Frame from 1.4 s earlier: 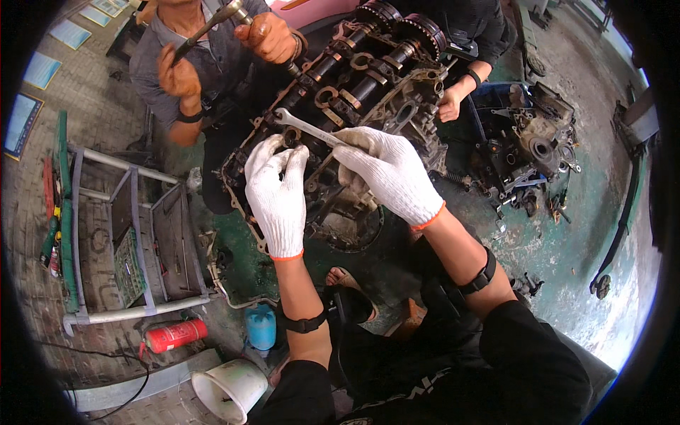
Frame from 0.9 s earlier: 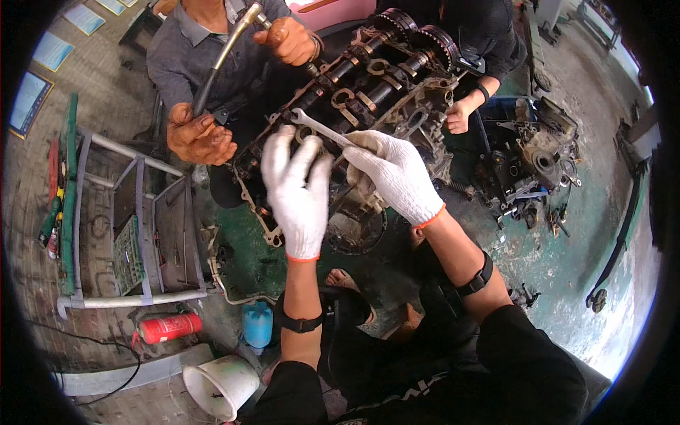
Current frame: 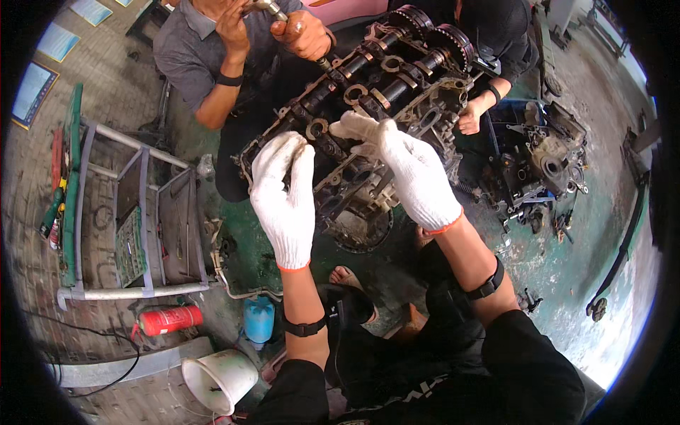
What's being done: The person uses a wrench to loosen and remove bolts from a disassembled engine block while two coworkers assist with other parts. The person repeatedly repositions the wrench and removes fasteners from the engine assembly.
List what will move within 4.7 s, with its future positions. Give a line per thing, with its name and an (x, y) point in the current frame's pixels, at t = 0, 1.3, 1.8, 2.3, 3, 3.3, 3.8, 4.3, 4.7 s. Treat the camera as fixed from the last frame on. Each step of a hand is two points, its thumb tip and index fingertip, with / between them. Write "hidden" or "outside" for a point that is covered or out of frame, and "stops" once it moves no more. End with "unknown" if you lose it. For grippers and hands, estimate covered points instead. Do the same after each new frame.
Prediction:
silver combination wrench: hidden (399, 280) (363, 280) (352, 263) (356, 128) (367, 126) (366, 128) (370, 127) (347, 172)
left hand: (306, 151)/(297, 142) (354, 285)/(355, 272) (352, 289)/(358, 276) (325, 277)/(327, 260) (321, 141)/(321, 137) (318, 137)/(314, 139) (319, 139)/(315, 144) (323, 144)/(317, 147) (322, 145)/(316, 146)
right hand: (391, 119)/(347, 120) (448, 265)/(431, 259) (367, 258)/(363, 264) (358, 258)/(347, 260) (390, 100)/(374, 111) (401, 94)/(382, 106) (407, 96)/(388, 88) (419, 99)/(405, 90) (359, 191)/(352, 191)

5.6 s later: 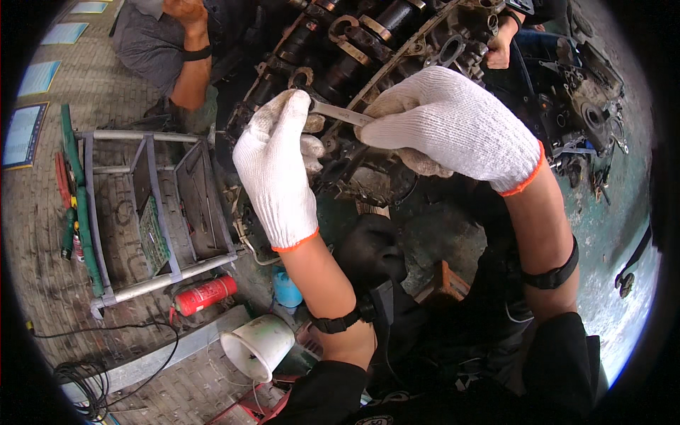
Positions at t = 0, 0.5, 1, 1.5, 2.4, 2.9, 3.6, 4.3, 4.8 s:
silver combination wrench: (361, 119) (352, 129) (312, 147) (356, 84) (353, 145) (293, 166) (365, 80) (318, 159) (320, 132)
left hand: (295, 95)/(293, 96) (300, 98)/(294, 96) (284, 100)/(278, 88) (295, 96)/(291, 93) (303, 95)/(301, 95) (262, 103)/(273, 97) (290, 105)/(294, 106) (299, 100)/(295, 96) (248, 106)/(252, 102)
right hand: (371, 135)/(372, 135) (382, 145)/(373, 151) (328, 225)/(316, 224) (392, 37)/(375, 33) (380, 191)/(386, 202) (306, 226)/(323, 218) (417, 57)/(396, 64) (322, 214)/(337, 218) (371, 140)/(359, 139)

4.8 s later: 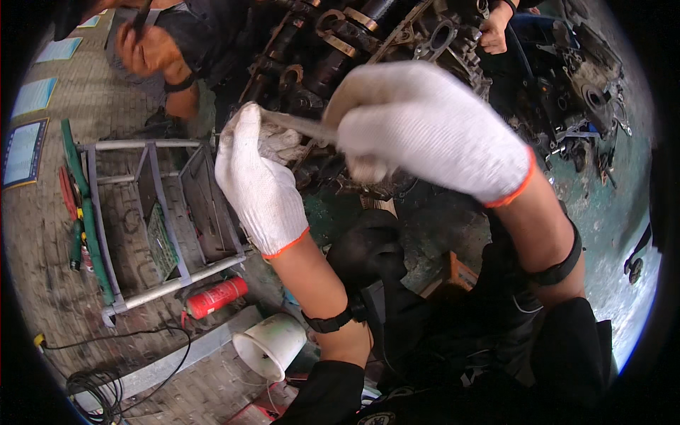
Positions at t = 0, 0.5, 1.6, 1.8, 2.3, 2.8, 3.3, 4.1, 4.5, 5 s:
silver combination wrench: (311, 129) (353, 64) (333, 91) (349, 68) (340, 130) (323, 155) (350, 90) (355, 95) (345, 135) (303, 155)
left hand: (240, 108)/(244, 104) (283, 100)/(288, 98) (262, 103)/(267, 101) (288, 99)/(289, 98) (287, 98)/(286, 95) (250, 104)/(256, 95) (278, 97)/(284, 97) (291, 90)/(290, 98) (285, 93)/(286, 92) (259, 93)/(273, 91)
right hand: (361, 134)/(351, 134) (398, 20)/(392, 34) (349, 65)/(339, 47) (389, 23)/(387, 51) (349, 168)/(354, 182) (364, 186)/(363, 175) (377, 94)/(366, 85) (397, 84)/(396, 88) (366, 182)/(387, 188) (330, 232)/(363, 224)

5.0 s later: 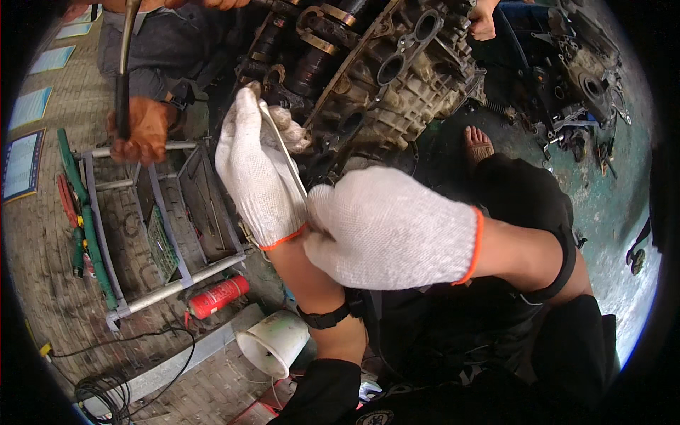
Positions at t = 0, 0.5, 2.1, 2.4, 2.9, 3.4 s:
silver combination wrench: (286, 156) (330, 70) hidden (311, 142) (328, 82) (334, 95)
left hand: (240, 96)/(255, 93) (263, 96)/(268, 95) (251, 92)/(254, 95) (258, 95)/(263, 97) (264, 103)/(271, 99) (277, 100)/(274, 97)
right hand: (315, 233)/(349, 224) (378, 30)/(367, 48) (467, 145)/(469, 128) (407, 168)/(404, 151) (362, 87)/(355, 85) (365, 68)/(357, 69)

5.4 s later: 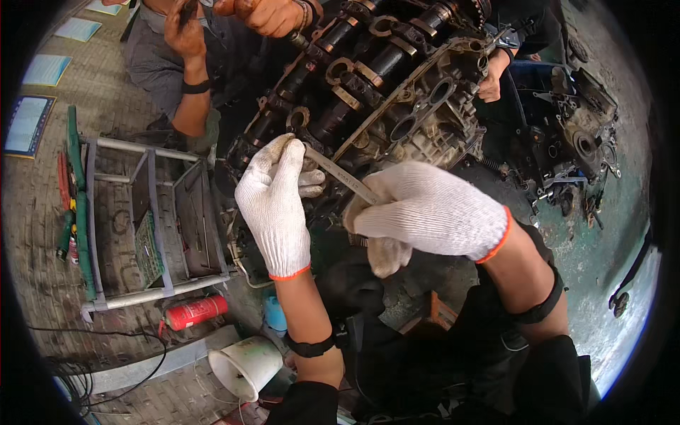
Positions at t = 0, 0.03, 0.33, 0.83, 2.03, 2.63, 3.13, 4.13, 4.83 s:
silver combination wrench: (345, 178) (344, 180) (316, 189) (343, 183) (315, 195) (337, 181) (326, 207) (340, 165) (351, 170)
left hand: (293, 143)/(291, 137) (293, 144)/(290, 138) (292, 138)/(291, 137) (284, 142)/(283, 136) (272, 143)/(273, 137) (288, 132)/(284, 130) (310, 145)/(295, 135) (296, 142)/(305, 133) (309, 144)/(311, 136)
right hand: (366, 215)/(370, 239) (360, 223)/(367, 249) (324, 246)/(343, 241) (355, 218)/(367, 222) (335, 241)/(357, 246) (358, 227)/(365, 260) (319, 250)/(354, 240) (362, 198)/(354, 185) (371, 199)/(367, 212)

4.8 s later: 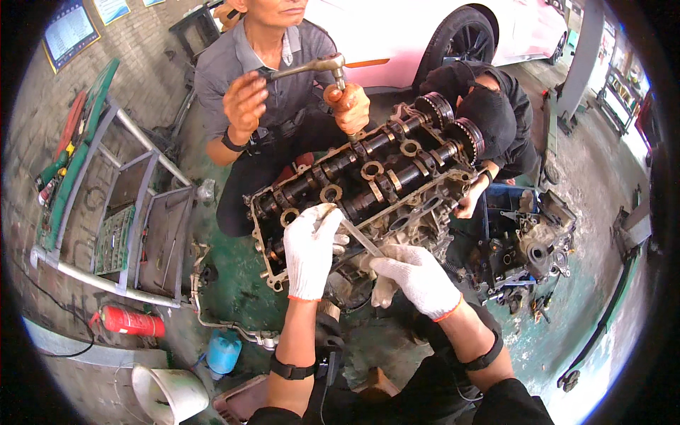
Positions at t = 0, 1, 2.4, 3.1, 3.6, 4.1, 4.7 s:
silver combination wrench: (363, 240) (365, 236) (366, 227) (335, 250) (332, 247) (363, 229) (355, 242)
left hand: (337, 213)/(336, 208) (330, 215)/(328, 210) (331, 210)/(327, 204) (331, 206)/(328, 202) (317, 204)/(319, 197) (326, 207)/(327, 203) (332, 208)/(331, 203)
right hand: (376, 261)/(368, 271) (384, 253)/(381, 274) (394, 232)/(388, 239) (324, 282)/(334, 284) (328, 287)/(344, 285) (388, 233)/(380, 237) (361, 269)/(364, 287)

